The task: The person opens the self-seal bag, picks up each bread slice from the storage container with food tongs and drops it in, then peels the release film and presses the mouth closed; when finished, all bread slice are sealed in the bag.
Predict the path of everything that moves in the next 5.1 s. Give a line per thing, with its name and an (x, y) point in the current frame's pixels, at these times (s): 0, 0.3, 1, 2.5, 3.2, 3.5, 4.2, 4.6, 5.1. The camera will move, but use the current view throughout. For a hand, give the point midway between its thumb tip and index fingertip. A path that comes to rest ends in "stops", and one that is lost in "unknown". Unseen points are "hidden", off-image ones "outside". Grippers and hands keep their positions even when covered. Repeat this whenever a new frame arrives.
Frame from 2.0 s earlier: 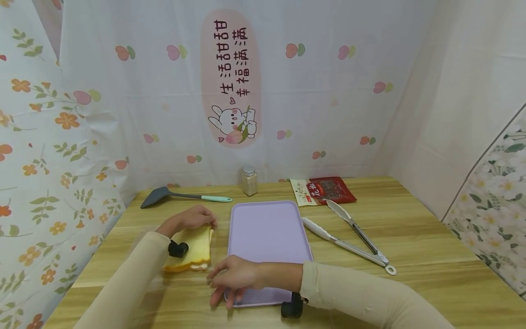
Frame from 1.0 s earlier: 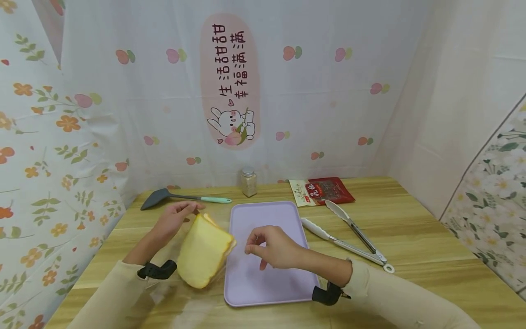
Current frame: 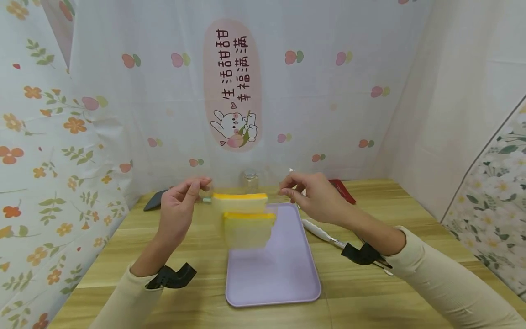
clear self-seal bag with bread slices: (244, 220) (258, 220) (267, 219) (277, 225) (281, 232) (279, 231) (281, 234) (279, 233) (276, 227)
left hand: (208, 182) (221, 175) (226, 179) (229, 195) (230, 210) (228, 212) (230, 209) (233, 204) (233, 199)
right hand: (284, 197) (300, 179) (321, 174) (319, 181) (327, 183) (326, 187) (329, 191) (323, 197) (322, 196)

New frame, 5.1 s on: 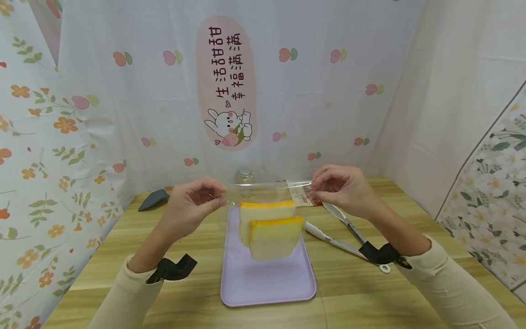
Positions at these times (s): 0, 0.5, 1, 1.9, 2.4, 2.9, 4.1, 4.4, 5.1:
clear self-seal bag with bread slices: (270, 227) (254, 228) (245, 232) (241, 233) (236, 227) (244, 219) (210, 227) (199, 238) (182, 252)
left hand: (227, 198) (235, 183) (244, 185) (223, 185) (216, 180) (209, 187) (163, 197) (153, 201) (139, 207)
right hand: (316, 194) (307, 211) (266, 209) (288, 213) (294, 212) (297, 190) (253, 202) (241, 208) (225, 214)

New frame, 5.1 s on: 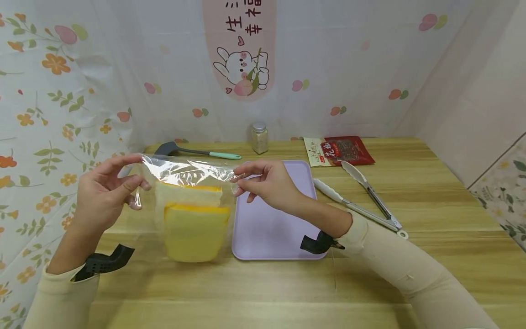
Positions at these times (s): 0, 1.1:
left hand: (144, 171) (166, 184)
right hand: (238, 180) (232, 189)

